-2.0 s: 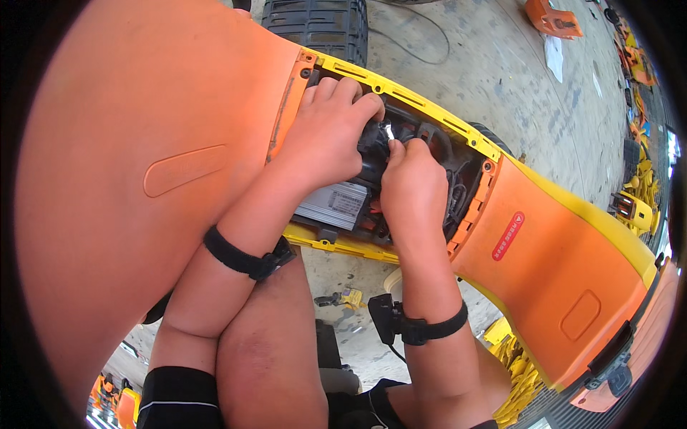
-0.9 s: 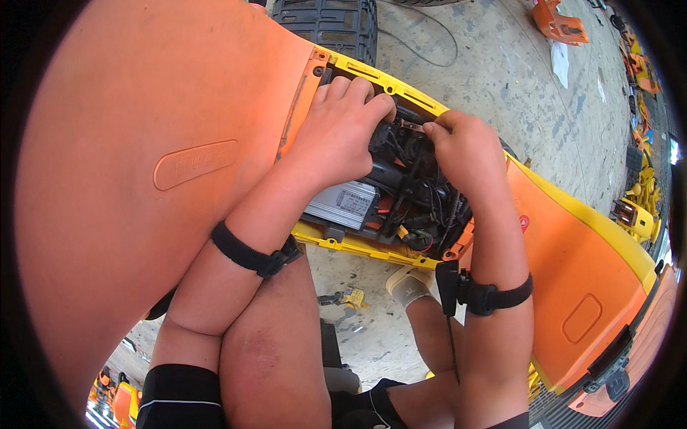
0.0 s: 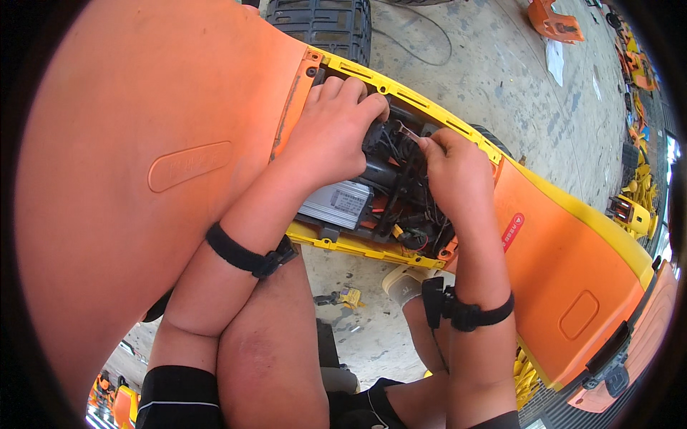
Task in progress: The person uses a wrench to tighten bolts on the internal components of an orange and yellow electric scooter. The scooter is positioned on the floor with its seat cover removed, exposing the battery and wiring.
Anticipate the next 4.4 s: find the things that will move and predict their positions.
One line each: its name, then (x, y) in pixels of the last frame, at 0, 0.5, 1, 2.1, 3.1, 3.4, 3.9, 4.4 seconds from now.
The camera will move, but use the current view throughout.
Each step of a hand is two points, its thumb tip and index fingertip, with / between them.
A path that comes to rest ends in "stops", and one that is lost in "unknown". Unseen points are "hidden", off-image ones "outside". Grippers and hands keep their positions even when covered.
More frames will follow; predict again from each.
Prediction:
small silver wrench: (413, 136) (406, 122) (400, 136) (405, 122) (406, 124) (405, 124) (402, 134) (404, 127)
right hand: (423, 140)/(429, 148) (417, 120)/(432, 126) (410, 142)/(420, 160) (413, 120)/(434, 127) (418, 127)/(434, 136) (414, 120)/(435, 125) (411, 140)/(425, 157) (415, 127)/(434, 141)

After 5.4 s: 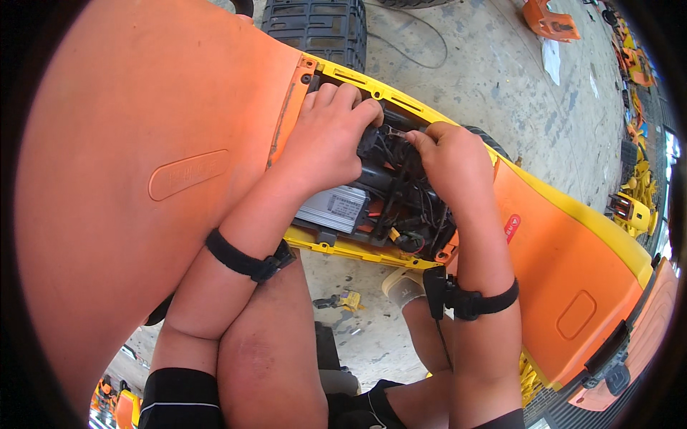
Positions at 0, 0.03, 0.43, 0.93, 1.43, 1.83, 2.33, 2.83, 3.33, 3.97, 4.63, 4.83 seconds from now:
small silver wrench: (400, 134) (401, 133) (401, 124) (399, 126) (397, 148) (411, 134) (407, 129) (405, 134) (411, 145) (408, 125) (392, 148) (407, 147)
right hand: (410, 136)/(428, 147) (411, 135)/(430, 145) (410, 118)/(433, 119) (410, 121)/(435, 126) (406, 159)/(414, 176) (424, 135)/(435, 143) (421, 127)/(434, 135) (420, 134)/(435, 145) (420, 151)/(424, 167) (418, 117)/(434, 123) (400, 158)/(405, 178) (417, 155)/(420, 173)

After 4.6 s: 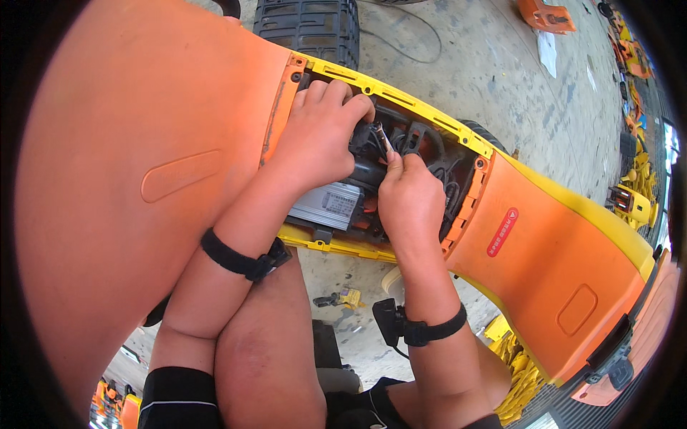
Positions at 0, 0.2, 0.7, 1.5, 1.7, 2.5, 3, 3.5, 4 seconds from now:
small silver wrench: (386, 144) (401, 142) (402, 121) (390, 139) (396, 143) (406, 131) (406, 122) stops
right hand: (394, 154)/(400, 173) (411, 150)/(415, 168) (414, 116)/(431, 123) (403, 146)/(419, 161) (408, 153)/(420, 163) (422, 126)/(432, 135) (422, 113)/(435, 122) stops

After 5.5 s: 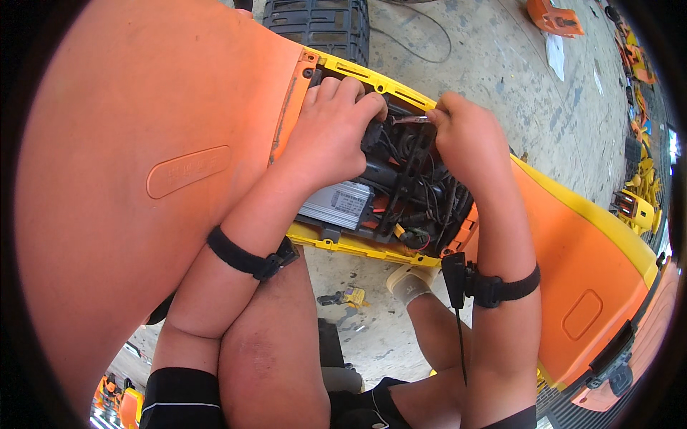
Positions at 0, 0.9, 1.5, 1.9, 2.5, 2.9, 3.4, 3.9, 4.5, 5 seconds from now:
small silver wrench: (418, 119) (412, 142) (416, 117) (417, 127) (410, 138) (416, 133) (417, 128) (419, 126) (416, 123) (414, 124)
right hand: (433, 113)/(443, 121) (424, 145)/(432, 158) (431, 111)/(444, 117) (430, 126)/(444, 135) (425, 145)/(435, 159) (430, 135)/(439, 146) (432, 128)/(444, 137) (433, 123)/(445, 132) (430, 120)/(443, 126) (429, 121)/(439, 128)

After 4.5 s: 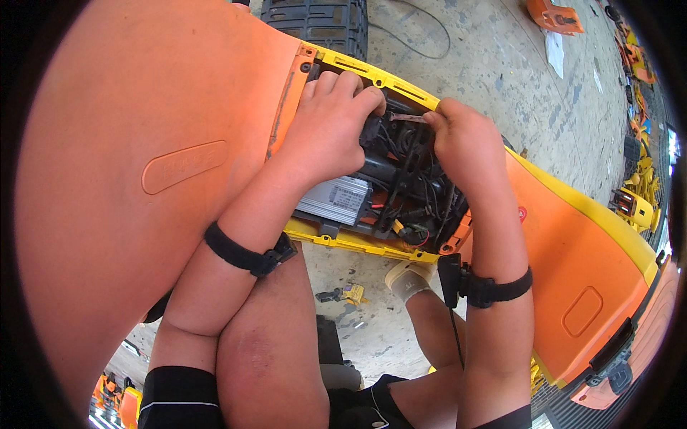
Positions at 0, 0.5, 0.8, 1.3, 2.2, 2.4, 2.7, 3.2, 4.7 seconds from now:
small silver wrench: (414, 118) (413, 119) (400, 144) (414, 134) (394, 142) (391, 142) (407, 149) (422, 126) (417, 135)
right hand: (429, 115)/(442, 121) (428, 116)/(438, 123) (412, 154)/(421, 169) (429, 134)/(437, 149) (396, 161)/(406, 176) (397, 176)/(403, 179) (411, 167)/(419, 174) (441, 127)/(444, 132) (433, 144)/(438, 157)

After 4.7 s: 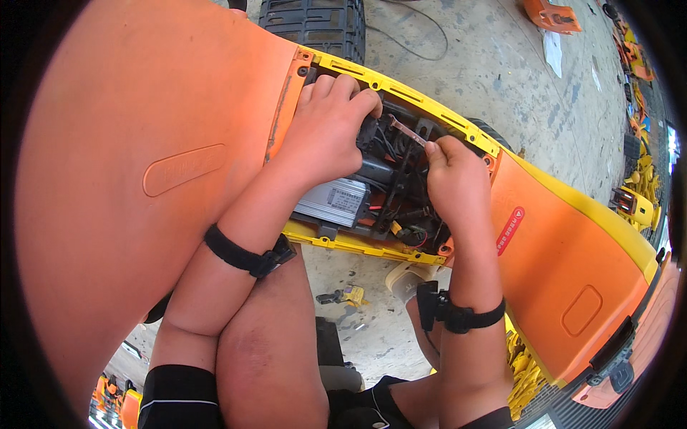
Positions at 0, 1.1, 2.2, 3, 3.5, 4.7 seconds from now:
small silver wrench: (414, 136) (413, 123) (410, 126) (406, 145) (416, 131) (410, 123)
right hand: (430, 145)/(435, 158) (434, 125)/(439, 132) (428, 130)/(439, 142) (416, 159)/(418, 176) (431, 133)/(435, 144) (428, 124)/(437, 133)

